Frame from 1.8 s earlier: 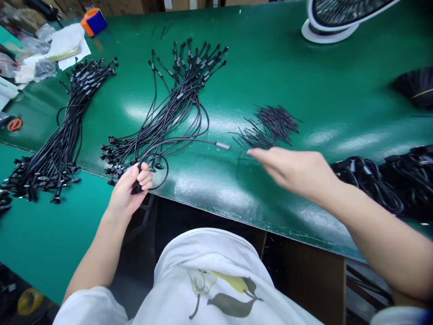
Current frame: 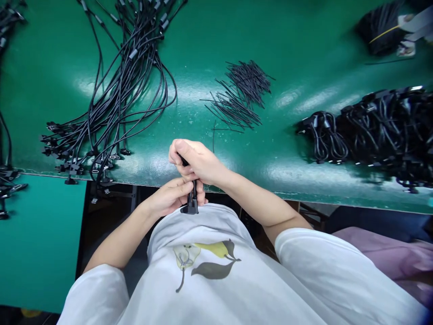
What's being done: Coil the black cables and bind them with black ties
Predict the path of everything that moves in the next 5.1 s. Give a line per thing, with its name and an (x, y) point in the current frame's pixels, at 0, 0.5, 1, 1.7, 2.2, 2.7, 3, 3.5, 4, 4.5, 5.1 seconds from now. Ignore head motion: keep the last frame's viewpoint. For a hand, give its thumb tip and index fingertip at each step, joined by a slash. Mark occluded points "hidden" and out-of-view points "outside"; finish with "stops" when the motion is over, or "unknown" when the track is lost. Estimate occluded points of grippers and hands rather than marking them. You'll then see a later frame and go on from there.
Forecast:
black cable: (192, 188) (165, 146) (179, 151) (205, 168) (206, 162) (182, 153) (184, 142) (198, 142) (194, 167) (186, 153) (183, 163)
black twist tie: hidden hidden hidden hidden hidden (228, 128) (192, 148) hidden hidden hidden hidden
left hand: (196, 184)/(200, 190) (172, 144)/(171, 147) (184, 150)/(187, 158) (204, 172)/(206, 175) (204, 162)/(203, 171) (187, 154)/(190, 158) (189, 143)/(193, 139) (188, 157)/(196, 156) (197, 165)/(197, 168) (186, 148)/(191, 146) (178, 153)/(196, 152)
right hand: (174, 138)/(178, 161) (179, 175)/(176, 160) (190, 160)/(186, 150) (213, 167)/(216, 168) (223, 156)/(216, 150) (227, 129)/(227, 130) (197, 155)/(195, 152) (192, 166)/(189, 162) (198, 170)/(196, 168) (191, 149)/(192, 156) (188, 156)/(188, 163)

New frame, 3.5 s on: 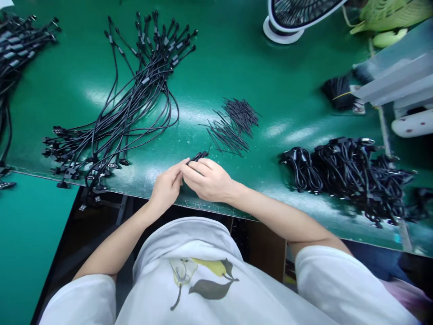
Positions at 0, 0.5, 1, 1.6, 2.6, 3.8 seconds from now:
black cable: (194, 162) (187, 184) (182, 170) (177, 178) (183, 157) (191, 170)
left hand: (183, 174)/(190, 174) (191, 182)/(190, 185) (182, 165)/(186, 164) (174, 169)/(190, 170) (190, 170)/(188, 151) (192, 175)/(195, 154)
right hand: (186, 182)/(184, 179) (191, 187)/(189, 184) (186, 167)/(187, 173) (183, 173)/(183, 179) (187, 169)/(182, 161) (197, 176)/(190, 171)

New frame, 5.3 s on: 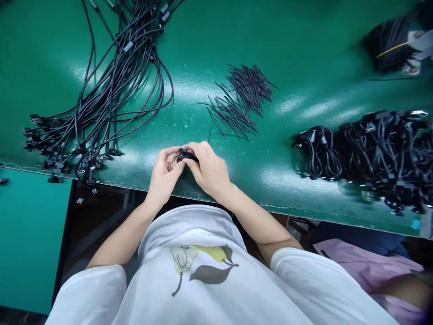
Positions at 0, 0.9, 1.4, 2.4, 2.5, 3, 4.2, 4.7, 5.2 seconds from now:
black cable: (186, 155) (190, 162) (186, 164) (194, 181) (184, 177) (188, 190) (196, 165) outside hidden
left hand: (185, 161)/(180, 150) (188, 164)/(185, 167) (189, 172)/(184, 158) (189, 180)/(190, 160) (190, 189)/(190, 170) (189, 196)/(194, 186) (189, 170)/(186, 152) unknown
right hand: (185, 158)/(183, 147) (187, 157)/(190, 157) (187, 158)/(187, 160) (191, 174)/(180, 169) (191, 179)/(183, 177) (193, 198)/(190, 200) (199, 174)/(204, 163) outside (152, 89)/(154, 96)

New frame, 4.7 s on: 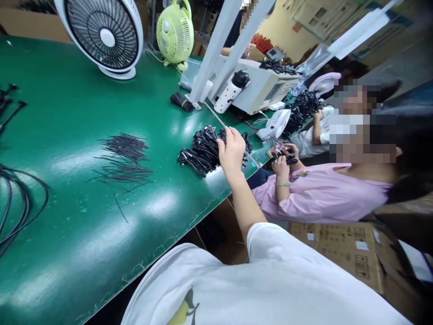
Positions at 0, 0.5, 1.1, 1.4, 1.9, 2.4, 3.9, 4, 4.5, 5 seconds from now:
right hand: (219, 137)/(223, 127) outside/(8, 216) outside/(3, 200) outside outside unknown

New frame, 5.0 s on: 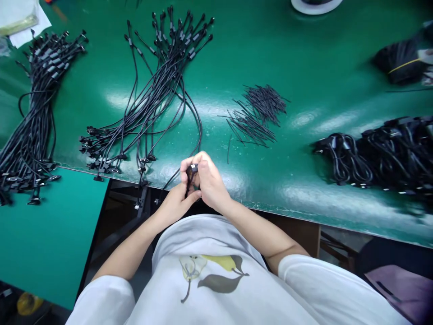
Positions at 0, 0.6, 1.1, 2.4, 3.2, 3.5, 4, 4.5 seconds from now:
black cable: (190, 179) (198, 182) (202, 175) (208, 158) (225, 158) (230, 156) (221, 168) (211, 149)
black twist tie: hidden hidden hidden (272, 138) (226, 170) hidden hidden hidden
left hand: (201, 192)/(199, 189) (201, 181)/(205, 193) (204, 179)/(205, 186) (212, 166)/(210, 175) (225, 162)/(225, 158) (219, 169)/(227, 162) (223, 166)/(228, 171) (208, 158)/(215, 152)
right hand: (201, 159)/(187, 164) (197, 134)/(187, 158) (214, 167)/(200, 161) (267, 145)/(267, 144) (228, 173)/(225, 175) (221, 176)/(220, 173) (222, 178)/(220, 180) unknown

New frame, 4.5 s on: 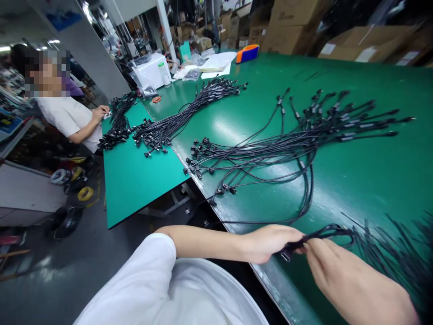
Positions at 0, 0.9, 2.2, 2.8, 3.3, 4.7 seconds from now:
black cable: (315, 237) (323, 238) (309, 244) (376, 280) hidden hidden
black cable: hidden hidden hidden hidden (272, 203) (278, 195)
left hand: (301, 241)/(319, 246) (316, 268)/(315, 248) (314, 252)/(321, 229) (261, 236)/(269, 214) (216, 226)/(214, 210) (210, 234)/(211, 224)

